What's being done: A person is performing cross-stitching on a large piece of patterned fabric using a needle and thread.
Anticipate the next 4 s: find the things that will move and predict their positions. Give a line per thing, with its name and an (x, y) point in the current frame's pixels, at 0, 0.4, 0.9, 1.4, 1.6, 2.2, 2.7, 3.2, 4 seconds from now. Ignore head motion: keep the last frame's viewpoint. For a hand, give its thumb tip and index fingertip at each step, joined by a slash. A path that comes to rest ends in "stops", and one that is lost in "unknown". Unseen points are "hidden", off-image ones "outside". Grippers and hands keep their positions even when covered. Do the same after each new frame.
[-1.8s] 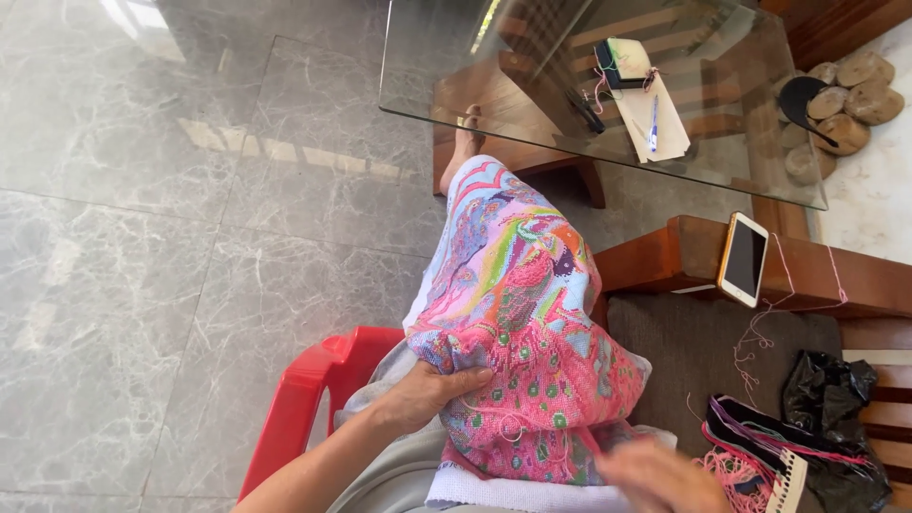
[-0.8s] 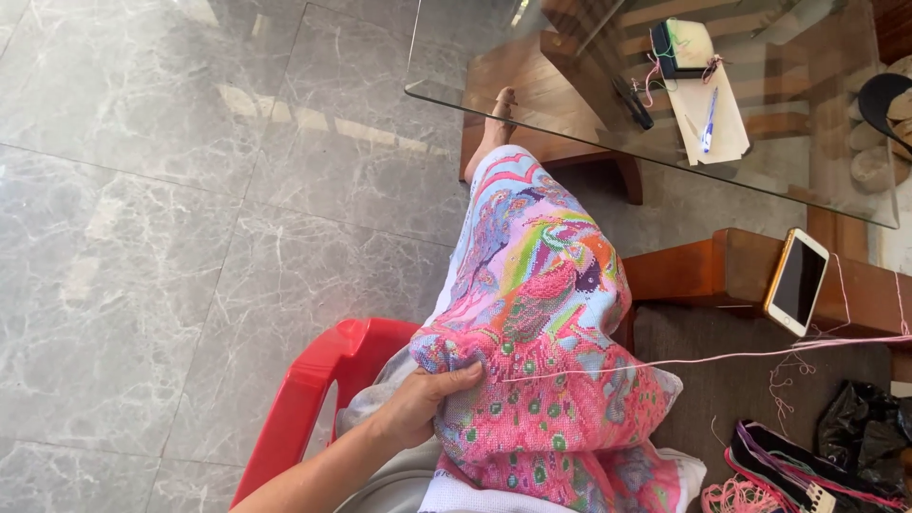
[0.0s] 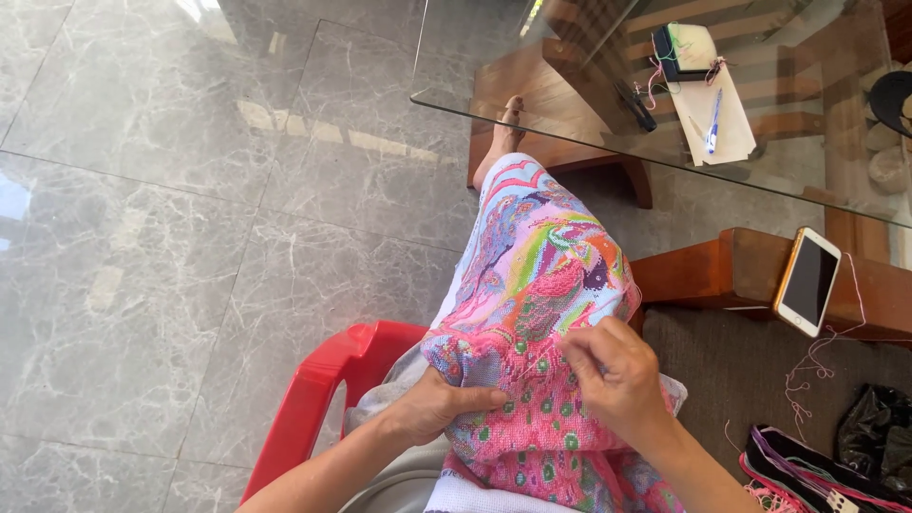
needle with pink thread: (559, 339) (525, 387) (522, 383) (521, 384) (521, 382) (526, 391) stops
left hand: (505, 396)/(513, 346) (515, 387)/(524, 363) (512, 387)/(521, 369) (518, 388)/(522, 353) (521, 386)/(521, 351) (517, 394)/(526, 371) (517, 392)/(526, 369) (521, 391)/(520, 367) (519, 389)/(529, 370)
right hand: (567, 349)/(568, 347) (540, 401)/(535, 388) (539, 396)/(533, 380) (536, 392)/(528, 383) (537, 392)/(529, 382) (540, 401)/(537, 388) (541, 397)/(536, 386) stops

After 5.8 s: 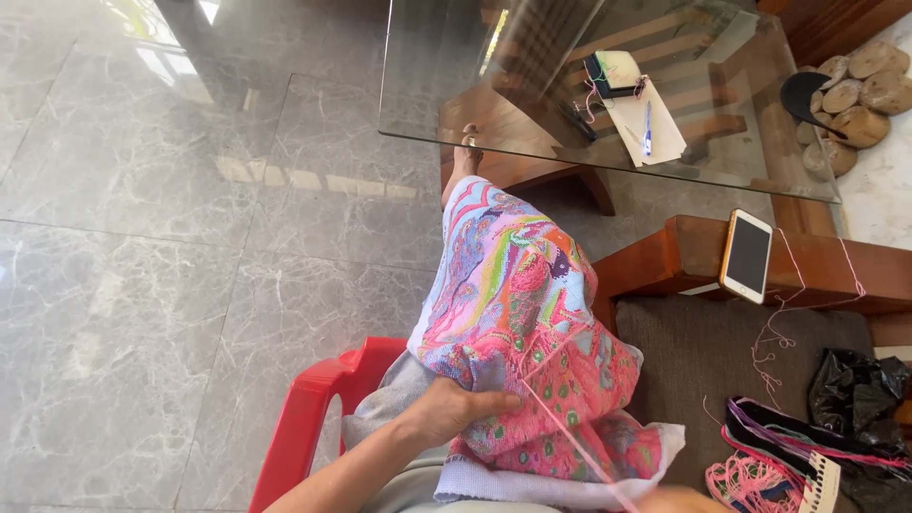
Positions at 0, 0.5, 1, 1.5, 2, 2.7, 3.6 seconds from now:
left hand: (519, 400)/(516, 373) (518, 401)/(519, 374) (510, 400)/(512, 376) (510, 405)/(513, 385) (509, 403)/(509, 376) (503, 388)/(507, 387) (507, 391)/(513, 383)

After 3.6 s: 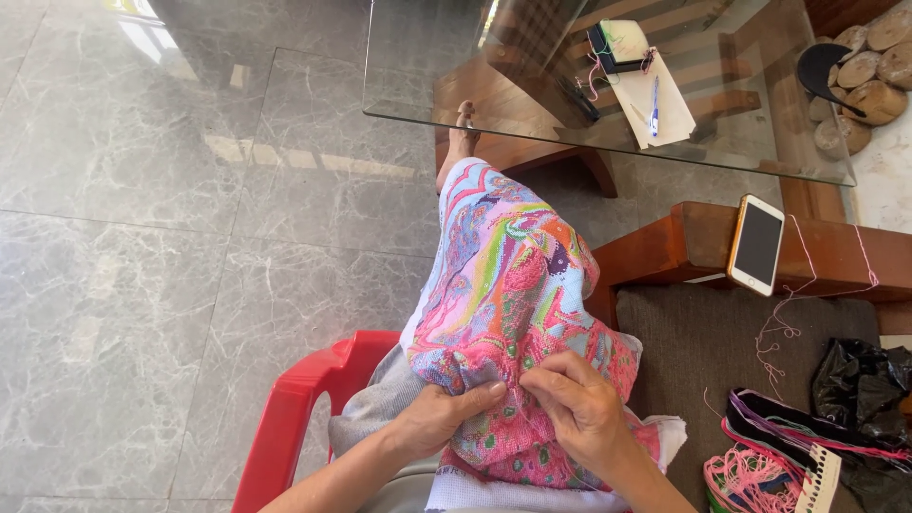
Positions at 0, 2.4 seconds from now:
needle with pink thread: (517, 380) (632, 497)
right hand: (531, 387)/(521, 376) (428, 388)/(513, 379)

